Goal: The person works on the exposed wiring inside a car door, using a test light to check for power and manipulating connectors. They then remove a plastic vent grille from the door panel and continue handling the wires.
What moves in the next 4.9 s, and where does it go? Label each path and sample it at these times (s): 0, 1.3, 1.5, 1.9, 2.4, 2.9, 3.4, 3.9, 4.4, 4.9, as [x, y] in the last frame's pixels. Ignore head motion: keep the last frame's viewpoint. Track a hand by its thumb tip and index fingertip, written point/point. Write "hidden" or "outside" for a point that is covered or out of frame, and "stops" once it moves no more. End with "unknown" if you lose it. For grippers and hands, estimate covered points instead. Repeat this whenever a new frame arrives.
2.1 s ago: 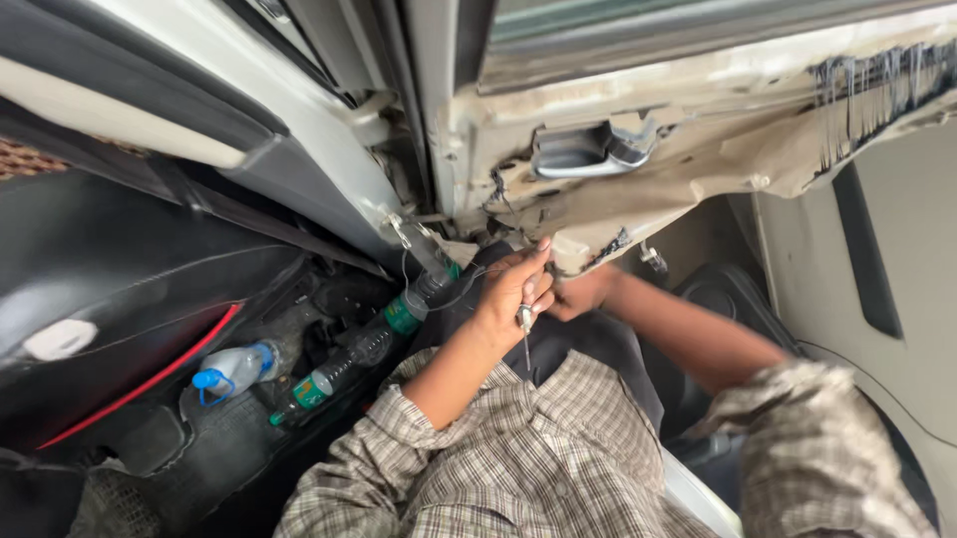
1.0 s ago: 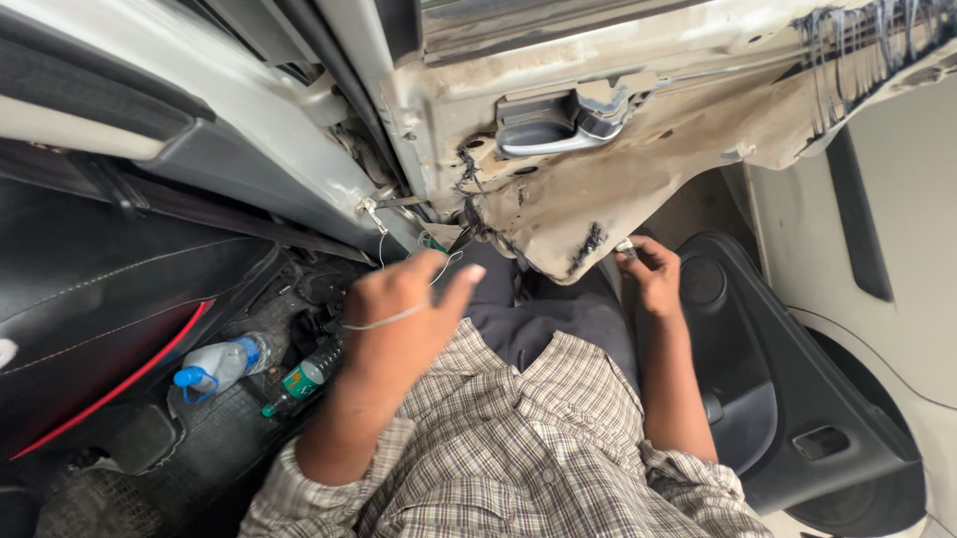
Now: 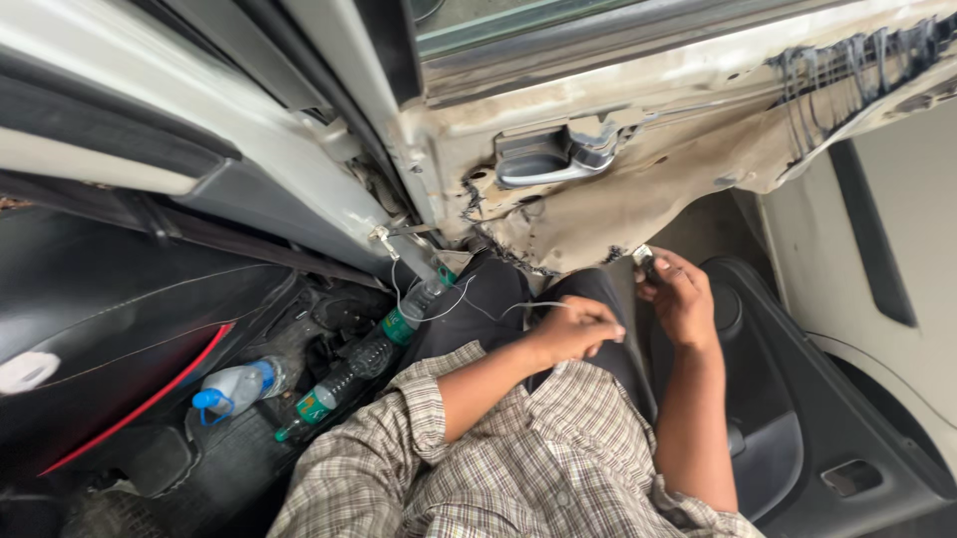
test light probe with wire: hidden [541, 356] [539, 358] [542, 356] [574, 341] [579, 316] [594, 292] [655, 238] [590, 267] [597, 260]
black-taped wiring connector: [648, 265] [625, 269] [639, 270] [645, 279] [605, 278] [595, 266] [585, 261] [576, 256] stops
white plug on grey cable: [641, 253] [620, 256] [634, 256] [641, 262] [607, 265] [593, 250] [587, 243] [582, 236] stops
left hand: [621, 334]/[619, 340] [589, 318]/[583, 326] [587, 317]/[582, 327] [588, 318]/[582, 329] [612, 300]/[609, 300] [586, 249]/[608, 264] [580, 265]/[597, 269] [571, 235]/[593, 250] [557, 237]/[603, 248] [552, 244]/[584, 245]
right hand: [662, 261]/[640, 252] [641, 270]/[615, 254] [654, 272]/[624, 252] [662, 294]/[628, 270] [612, 287]/[602, 265] [603, 314]/[609, 286] [596, 314]/[596, 308] [638, 259]/[638, 266] [575, 276]/[598, 274] [579, 275]/[588, 267]

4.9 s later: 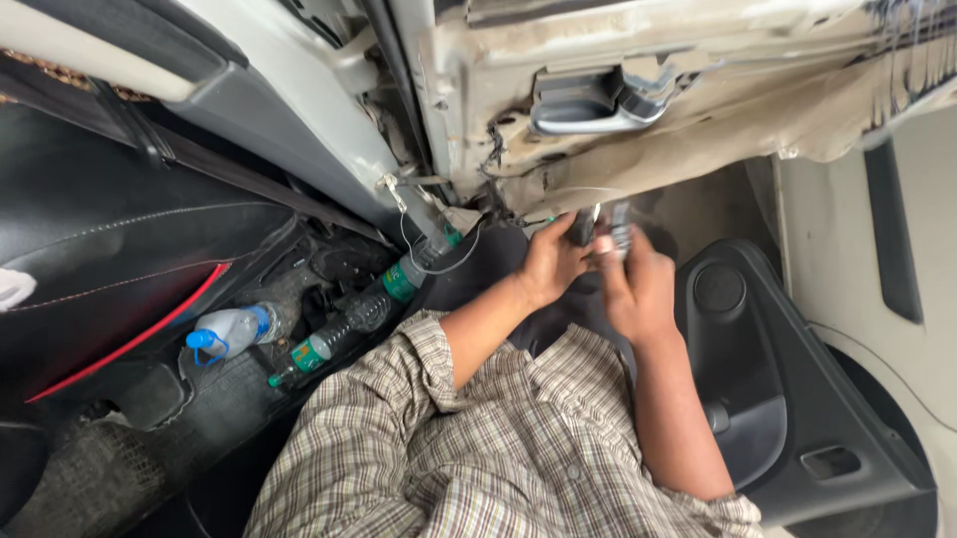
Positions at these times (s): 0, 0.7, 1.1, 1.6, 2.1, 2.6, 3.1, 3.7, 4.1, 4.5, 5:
test light probe with wire: [618, 229] [529, 328] stops
black-taped wiring connector: [583, 226] [586, 234] [585, 236] [598, 245] [603, 250] [602, 253] [580, 248] [590, 256] stops
white plug on grey cable: [595, 211] [593, 218] [593, 219] [602, 229] [607, 236] [607, 236] [595, 242] [605, 248] [604, 250] stops
left hand: [567, 210]/[600, 214] [579, 213]/[604, 222] [579, 211]/[614, 222] [594, 227]/[619, 225] [594, 231]/[616, 229] [596, 243]/[608, 231] [596, 251]/[589, 229] [594, 265]/[596, 239] [599, 272]/[601, 252] [606, 270]/[601, 257] [607, 271]/[603, 262]
right hand: [599, 242]/[606, 236] [608, 265]/[610, 266] [621, 252]/[617, 254] [587, 258]/[593, 251] [599, 267]/[602, 257] [602, 273]/[598, 246] [607, 256]/[607, 237] [608, 246]/[613, 252] [612, 244]/[612, 260] [616, 247]/[607, 255] [621, 247]/[612, 257]

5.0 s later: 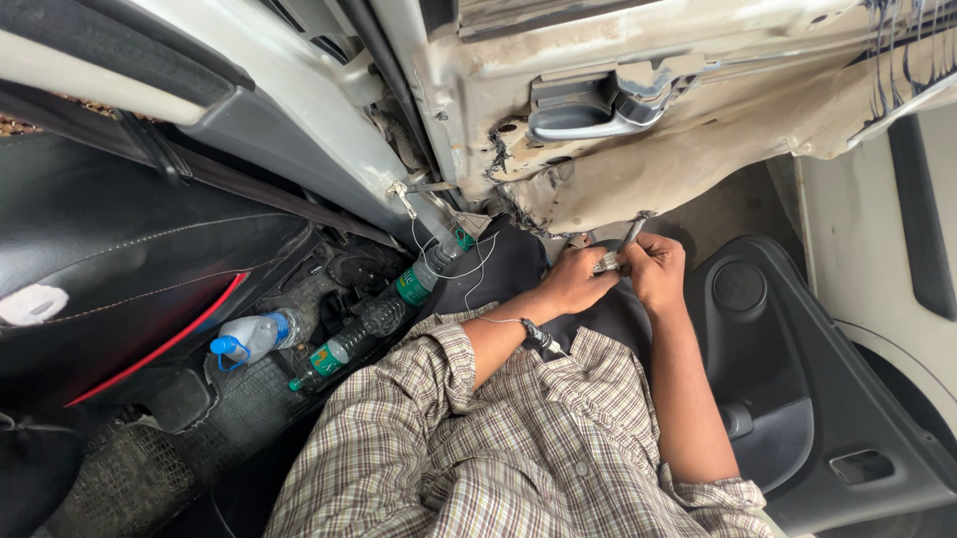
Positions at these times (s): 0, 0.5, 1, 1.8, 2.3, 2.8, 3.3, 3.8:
black-taped wiring connector: [604, 263] [599, 253] [596, 256] [603, 261] [600, 257] [598, 249] [596, 244] [599, 273]
white plug on grey cable: [616, 259] [609, 247] [606, 252] [615, 256] [611, 253] [614, 248] [623, 243] [673, 242]
left hand: [616, 272]/[613, 264] [612, 265]/[606, 272] [611, 266]/[606, 279] [617, 269]/[601, 261] [613, 267]/[611, 255] [606, 236]/[602, 252] [585, 234]/[590, 247] [592, 252]/[602, 273]
right hand: [630, 248]/[621, 258] [627, 242]/[626, 241] [632, 267]/[614, 245] [624, 264]/[623, 251] [625, 261]/[620, 249] [621, 256]/[620, 236] [635, 243]/[644, 224] [641, 240]/[672, 236]

